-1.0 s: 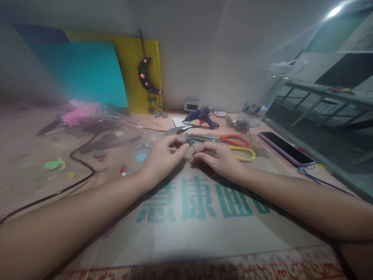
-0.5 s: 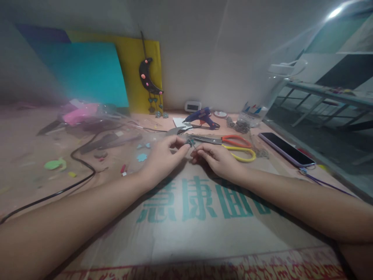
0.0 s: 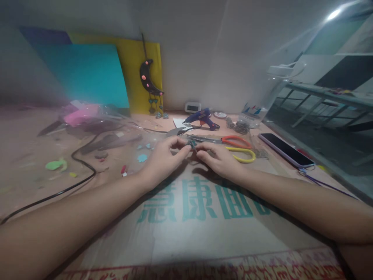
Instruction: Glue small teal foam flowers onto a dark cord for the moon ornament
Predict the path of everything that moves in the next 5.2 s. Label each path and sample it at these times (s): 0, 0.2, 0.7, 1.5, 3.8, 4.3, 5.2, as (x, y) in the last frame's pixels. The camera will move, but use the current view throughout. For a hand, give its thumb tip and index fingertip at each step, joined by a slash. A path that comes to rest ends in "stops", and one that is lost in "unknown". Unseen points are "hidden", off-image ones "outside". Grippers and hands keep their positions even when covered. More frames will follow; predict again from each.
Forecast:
thin dark cord: (195, 152) (196, 153) (198, 154) (207, 160) (201, 154) stops
blue hot glue gun: (200, 115) (200, 115) (200, 115) (200, 115) (222, 149) stops
right hand: (195, 153)/(191, 153) (199, 148)/(195, 148) (199, 148)/(198, 151) (217, 127)/(215, 123) (211, 156)/(220, 155) stops

